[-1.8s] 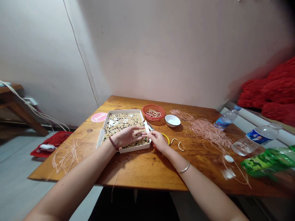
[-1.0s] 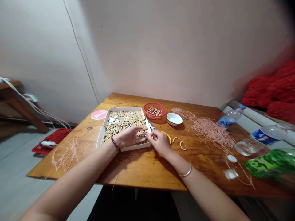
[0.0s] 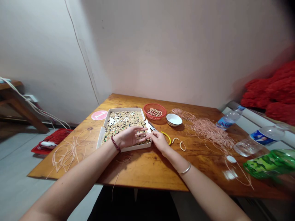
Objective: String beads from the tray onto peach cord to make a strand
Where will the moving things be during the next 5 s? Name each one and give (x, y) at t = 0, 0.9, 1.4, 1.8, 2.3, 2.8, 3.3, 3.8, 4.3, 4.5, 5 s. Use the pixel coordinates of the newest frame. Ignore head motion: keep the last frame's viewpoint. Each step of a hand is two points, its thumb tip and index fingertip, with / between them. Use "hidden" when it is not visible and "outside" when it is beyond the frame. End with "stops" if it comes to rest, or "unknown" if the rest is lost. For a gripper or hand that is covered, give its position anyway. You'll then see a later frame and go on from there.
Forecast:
right hand: (148, 133)/(151, 139) (147, 135)/(145, 140) (147, 137)/(144, 135) (147, 136)/(145, 136) (147, 137)/(145, 137) (147, 135)/(147, 142) (151, 130)/(153, 139) (154, 129)/(160, 137) (149, 131)/(155, 138) stops

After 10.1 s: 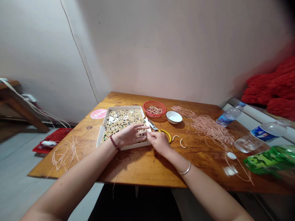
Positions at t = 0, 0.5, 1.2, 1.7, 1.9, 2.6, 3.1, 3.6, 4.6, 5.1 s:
right hand: (148, 135)/(149, 141) (148, 134)/(149, 141) (149, 134)/(150, 141) (149, 135)/(149, 140) (148, 135)/(148, 140) (147, 136)/(144, 137) (147, 133)/(145, 139) (151, 128)/(156, 135) (150, 129)/(153, 138) (148, 133)/(150, 140)

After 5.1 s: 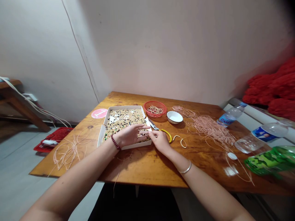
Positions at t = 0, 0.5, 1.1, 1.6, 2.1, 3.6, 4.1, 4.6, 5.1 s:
right hand: (149, 133)/(151, 140) (148, 133)/(152, 142) (149, 133)/(153, 141) (148, 134)/(153, 142) (151, 129)/(156, 135) (148, 131)/(151, 135) (148, 134)/(156, 138) stops

